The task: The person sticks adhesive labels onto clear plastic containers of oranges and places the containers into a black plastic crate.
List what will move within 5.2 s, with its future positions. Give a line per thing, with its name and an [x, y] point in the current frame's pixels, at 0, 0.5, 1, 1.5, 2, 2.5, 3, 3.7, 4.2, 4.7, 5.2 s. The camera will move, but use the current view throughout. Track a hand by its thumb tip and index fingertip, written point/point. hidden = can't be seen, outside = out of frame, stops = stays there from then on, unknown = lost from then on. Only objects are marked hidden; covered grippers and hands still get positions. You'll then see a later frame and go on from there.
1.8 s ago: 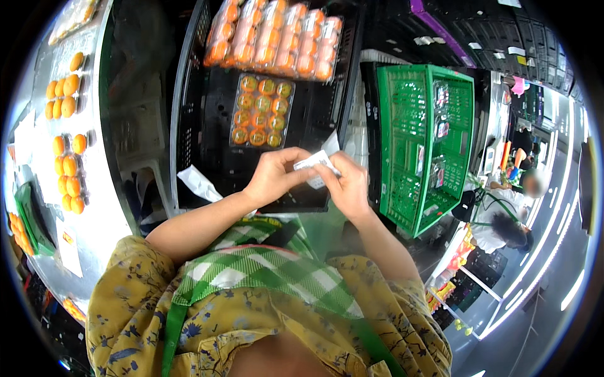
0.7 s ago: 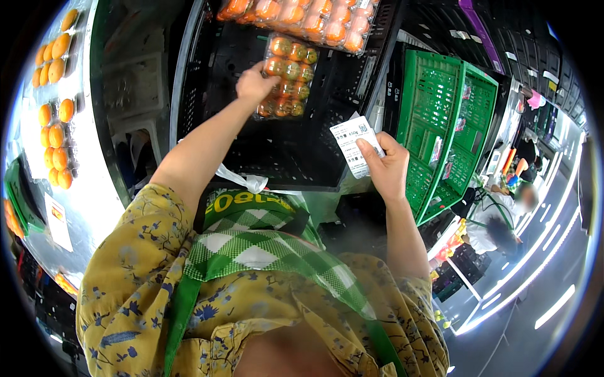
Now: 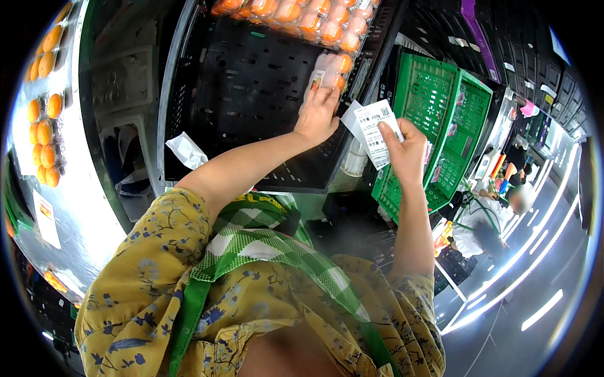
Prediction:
clear plastic container of oranges: [328, 80] [315, 75] [321, 80] [325, 91] [324, 93] [323, 89] [323, 84] [324, 92] stops
strip of white adhesive labels: [377, 131] [378, 126] [370, 114] [368, 92] [368, 86] [379, 93] [379, 95] [354, 89] [355, 84] [363, 84] [369, 108]
left hand: [334, 118]/[333, 86] [314, 109]/[302, 78] [336, 116]/[321, 81] [324, 94]/[330, 88] [304, 94]/[310, 88] [335, 119]/[318, 91] [337, 115]/[319, 93] [332, 83]/[332, 84] [333, 80]/[330, 81] [334, 81]/[327, 81] [330, 103]/[329, 102]
right hand: [381, 124]/[386, 134] [382, 118]/[387, 127] [373, 100]/[378, 102] [364, 80]/[369, 78] [362, 76]/[368, 75] [376, 82]/[382, 81] [377, 86]/[382, 85] [344, 81]/[351, 80] [346, 74]/[356, 75] [349, 68]/[361, 72] [364, 99]/[376, 109]

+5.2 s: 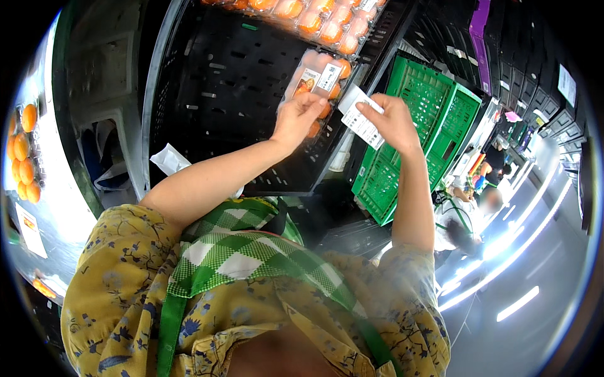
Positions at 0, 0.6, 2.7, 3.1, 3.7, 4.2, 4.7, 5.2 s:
strip of white adhesive labels: [362, 117] [363, 177] [369, 288] [271, 273] [158, 258] [143, 283] [138, 255] [104, 186]
left hand: [322, 106]/[320, 104] [303, 123]/[303, 115] [341, 300]/[343, 293] [211, 282]/[205, 274] [149, 234]/[142, 229] [139, 299]/[131, 289] [134, 279]/[122, 263] [100, 209]/[99, 204]
right hand: [358, 108]/[369, 117] [373, 172]/[370, 178] [452, 309]/[448, 306] [381, 299]/[386, 284] [200, 348]/[192, 346] [146, 316]/[137, 312] [121, 272]/[126, 261] [85, 188]/[95, 185]

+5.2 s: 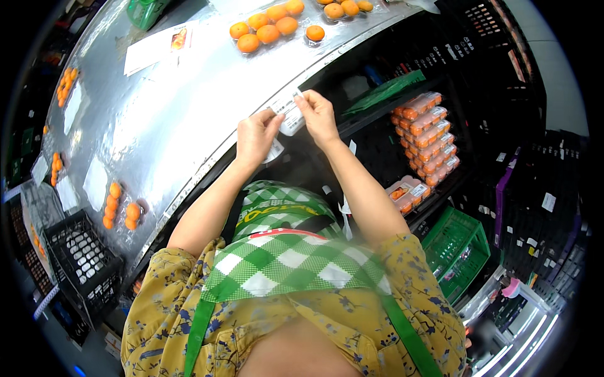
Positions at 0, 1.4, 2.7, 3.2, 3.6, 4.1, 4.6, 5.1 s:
clear plastic container of oranges: [407, 195] [407, 195] [406, 198] [427, 198] [450, 164] [457, 132] [446, 129] [453, 132]
strip of white adhesive labels: [286, 117] [295, 112] [292, 101] stops
black crate with seven orange packs: [401, 156] [401, 156] [405, 160] [414, 160] [424, 145] [427, 130] [402, 127] [421, 119]
left hand: [282, 118]/[275, 117] [288, 116]/[293, 87] [389, 108]/[381, 107] [380, 112]/[369, 117] [379, 122]/[372, 130] [404, 144]/[398, 144] [389, 117]/[381, 120] [371, 99]/[363, 100]
right hand: [295, 99]/[297, 108] [296, 95]/[304, 97] [413, 205]/[413, 207] [433, 200]/[432, 203] [456, 160]/[455, 163] [463, 122]/[466, 123] [463, 118]/[469, 120] [458, 119]/[462, 122]

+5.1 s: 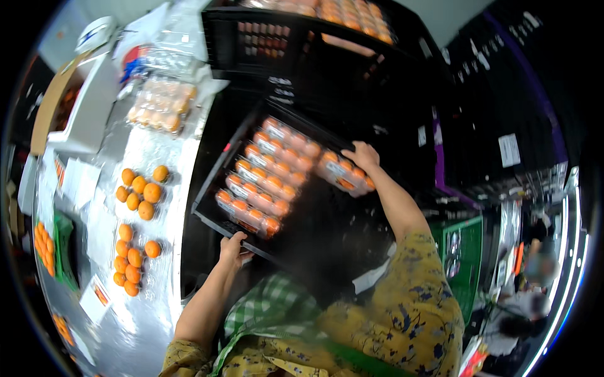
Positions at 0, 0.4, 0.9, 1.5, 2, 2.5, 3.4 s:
clear plastic container of oranges: [345, 173] [332, 164] [325, 144] [332, 147] stops
black crate with seven orange packs: [302, 203] [307, 202] [299, 175] [304, 180] stops
left hand: [242, 235]/[241, 236] [241, 265]/[244, 261] [258, 243]/[254, 244] [246, 239]/[250, 250] [231, 255]/[236, 253] [221, 304]/[224, 300] [186, 362]/[189, 358]
right hand: [342, 153]/[350, 145] [326, 148]/[335, 146] [323, 132]/[330, 126] [391, 68]/[403, 48] [378, 71]/[384, 55] [392, 59]/[403, 49] [204, 275]/[190, 263]

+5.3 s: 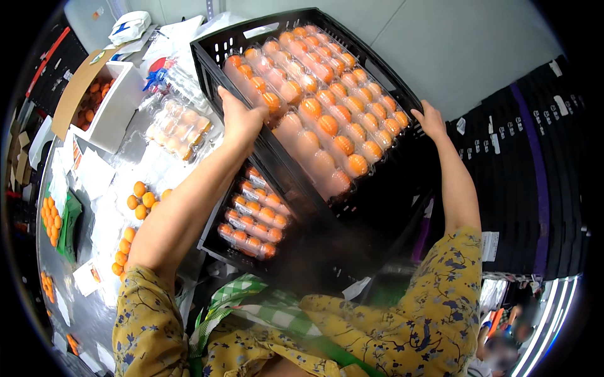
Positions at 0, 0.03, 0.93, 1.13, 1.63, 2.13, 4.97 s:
strip of white adhesive labels: [175, 301] [175, 301] [175, 301] [175, 301] [175, 301] [175, 301] [444, 345]
black crate with many orange packs: [321, 141] [322, 141] [341, 161] [342, 155] [324, 169] [338, 142] [338, 142]
left hand: [262, 109]/[223, 91] [262, 108]/[224, 90] [267, 80]/[264, 61] [267, 75]/[269, 56] [271, 64]/[267, 59] [171, 315]/[175, 316] [378, 279]/[404, 266]
right hand: [413, 110]/[422, 105] [414, 112]/[423, 107] [424, 161]/[436, 162] [425, 165]/[435, 166] [424, 170]/[425, 163] [235, 304]/[236, 298] unknown

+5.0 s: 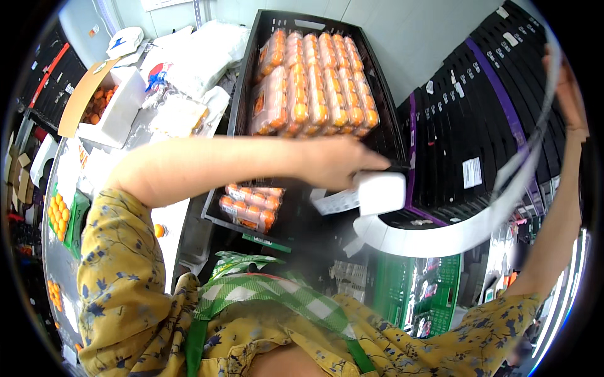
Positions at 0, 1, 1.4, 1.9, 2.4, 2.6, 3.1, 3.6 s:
strip of white adhesive labels: [444, 236] [505, 161] [342, 12] [295, 40] [286, 41] stops
left hand: [355, 177]/[376, 165] [299, 69]/[298, 71] [293, 71]/[285, 61] [290, 80]/[286, 61] unknown

